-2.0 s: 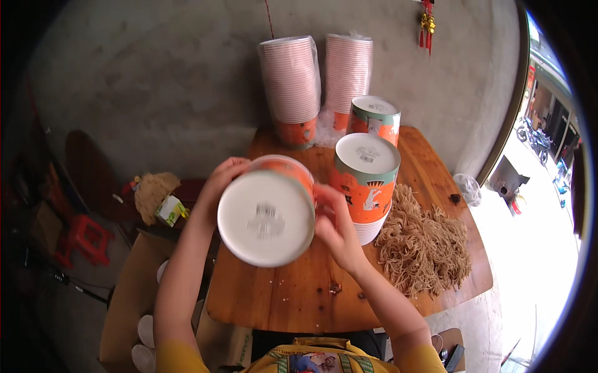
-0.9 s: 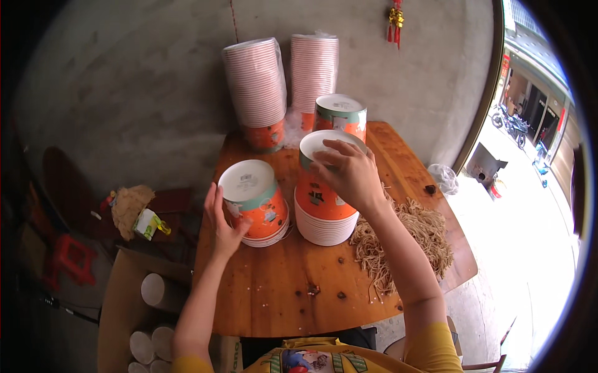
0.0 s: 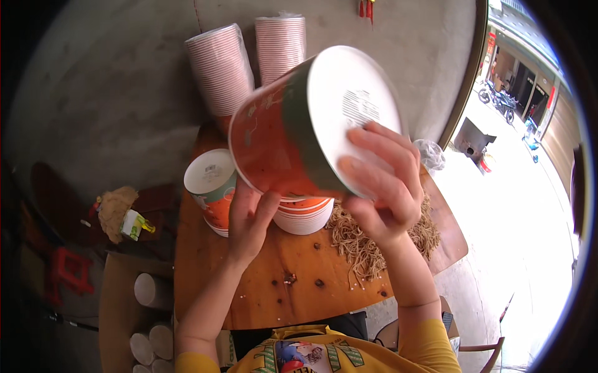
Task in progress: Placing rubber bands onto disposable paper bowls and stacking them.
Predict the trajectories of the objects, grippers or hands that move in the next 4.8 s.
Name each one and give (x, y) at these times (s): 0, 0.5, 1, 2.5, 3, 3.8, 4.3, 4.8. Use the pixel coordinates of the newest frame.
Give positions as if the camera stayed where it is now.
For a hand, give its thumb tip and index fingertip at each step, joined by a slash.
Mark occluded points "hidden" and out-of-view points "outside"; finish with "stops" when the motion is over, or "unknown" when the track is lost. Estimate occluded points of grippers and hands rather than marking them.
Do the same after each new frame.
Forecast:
orange and teal paper bowl: (313, 129) (283, 251) (268, 247) (274, 245) (274, 245) (239, 257) (234, 257) (240, 253)
tan rubber band string: hidden hidden hidden (310, 298) (336, 281) (286, 273) (273, 275) (273, 278)
left hand: (269, 192)/(261, 154) (258, 278)/(259, 264) (275, 282)/(276, 274) (303, 304)/(304, 299) (313, 273)/(301, 246) (224, 279)/(231, 254) (237, 280)/(236, 261) (247, 282)/(245, 266)
right hand: (333, 202)/(344, 157) (351, 247)/(353, 242) (324, 275)/(319, 266) (315, 299)/(315, 300) (325, 283)/(330, 281) (276, 277)/(281, 274) stops

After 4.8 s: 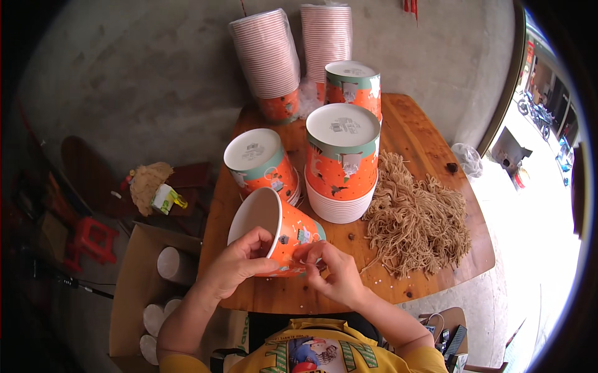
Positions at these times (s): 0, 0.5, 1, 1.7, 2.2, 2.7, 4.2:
orange and teal paper bowl: (276, 233) (278, 229) (281, 231) (282, 232) (288, 239) (306, 240) (306, 240)
tan rubber band string: (305, 263) (293, 263) (295, 252) (301, 251) (322, 254) (328, 237) (340, 247)
left hand: (278, 263)/(278, 247) (287, 264)/(286, 250) (291, 268)/(292, 250) (294, 254)/(299, 254) (308, 242)/(310, 244) (332, 251)/(333, 235) (343, 249)/(347, 247)
right hand: (308, 267)/(313, 263) (304, 270)/(307, 264) (301, 258)/(309, 255) (309, 257)/(318, 253) (334, 257)/(340, 243) (334, 250)/(333, 248) (337, 271)/(346, 266)

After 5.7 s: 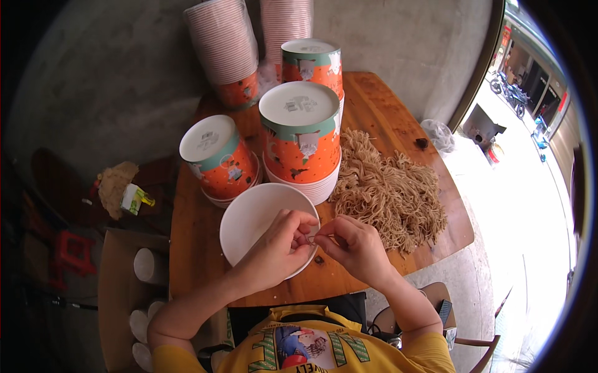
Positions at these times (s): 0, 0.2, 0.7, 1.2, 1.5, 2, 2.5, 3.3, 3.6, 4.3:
left hand: (312, 246)/(313, 223) (308, 245)/(307, 235) (306, 244)/(301, 237) (311, 246)/(308, 232) (313, 248)/(311, 228) (315, 246)/(309, 223) (319, 250)/(317, 228) (312, 246)/(312, 242) (314, 243)/(312, 238) (311, 244)/(303, 239)
right hand: (318, 243)/(324, 237) (319, 243)/(324, 238) (318, 249)/(322, 244) (320, 244)/(324, 241) (325, 236)/(323, 240) (329, 239)/(329, 230) (323, 248)/(326, 241) (327, 251)/(328, 245) (323, 257)/(326, 245) (326, 256)/(332, 247)

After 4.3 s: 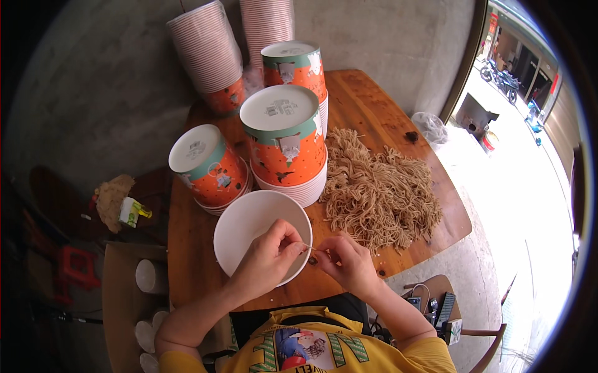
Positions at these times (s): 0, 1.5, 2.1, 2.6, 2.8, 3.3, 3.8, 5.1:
orange and teal paper bowl: (263, 238) (258, 233) (261, 234) (263, 232) (266, 231) (255, 239) (239, 235) (238, 234)
tan rubber band string: (310, 248) (262, 263) (263, 247) (265, 238) (285, 216) (309, 216) (273, 225) (250, 260)
left hand: (301, 245)/(294, 241) (262, 261)/(254, 258) (253, 269)/(249, 270) (258, 282)/(253, 277) (238, 277)/(238, 272) (222, 248)/(224, 240) (245, 264)/(250, 243) (234, 263)/(241, 245)
right hand: (318, 256)/(323, 247) (267, 248)/(270, 241) (272, 227)/(280, 221) (273, 222)/(280, 217) (295, 200)/(288, 204) (391, 182)/(385, 185) (321, 210)/(315, 220) (261, 266)/(260, 258)

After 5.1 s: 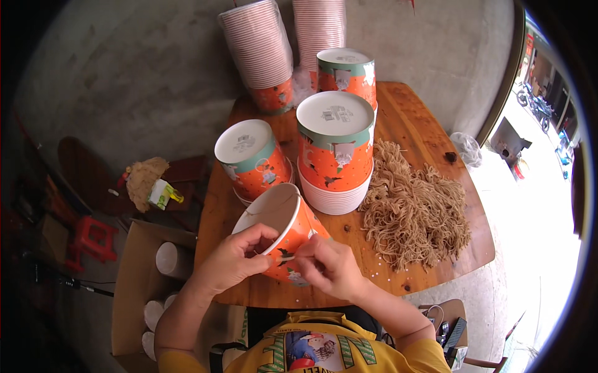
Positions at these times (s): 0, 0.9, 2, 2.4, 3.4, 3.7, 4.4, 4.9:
orange and teal paper bowl: (280, 232) (276, 235) (290, 241) (300, 243) (314, 242) stops
tan rubber band string: (288, 258) (298, 247) (332, 234) (344, 258) (348, 232) (351, 237) (350, 231) (346, 225)
left hand: (272, 260)/(281, 243) (280, 268)/(289, 245) (319, 262)/(323, 263) (334, 270)/(334, 265) (343, 235)/(346, 236) (350, 247)/(353, 244) (350, 242)/(350, 235) (345, 232)/(347, 229)
right hand: (298, 266)/(299, 258) (314, 254)/(319, 256) (332, 264)/(336, 260) (344, 266)/(349, 263) (362, 240)/(359, 236) (361, 237)/(356, 232) (368, 229)/(355, 218) (370, 248)/(352, 231)

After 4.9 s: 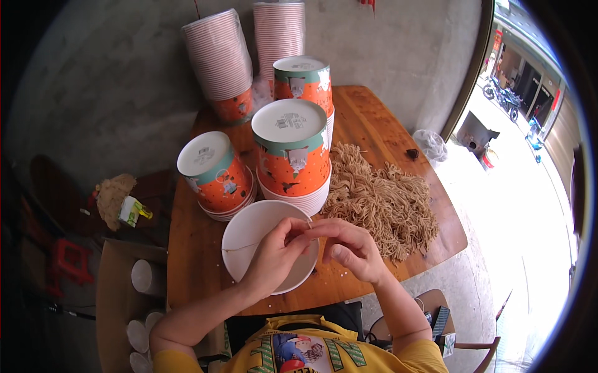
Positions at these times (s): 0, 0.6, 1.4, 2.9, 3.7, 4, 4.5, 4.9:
tan rubber band string: (306, 228) (314, 226) (316, 233) (318, 244) (312, 243) (310, 243) (307, 243) (310, 238)
left hand: (307, 235)/(309, 232) (321, 235)/(324, 239) (313, 236)/(313, 237) (316, 251)/(310, 239) (305, 249)/(306, 237) (300, 244)/(303, 239) (304, 244)/(300, 238) (305, 245)/(305, 227)
right hand: (331, 248)/(312, 233) (325, 222)/(312, 214) (329, 233)/(334, 237) (331, 238)/(331, 234) (317, 246)/(320, 240) (317, 246)/(319, 240) (316, 249)/(318, 242) (317, 238)/(316, 240)

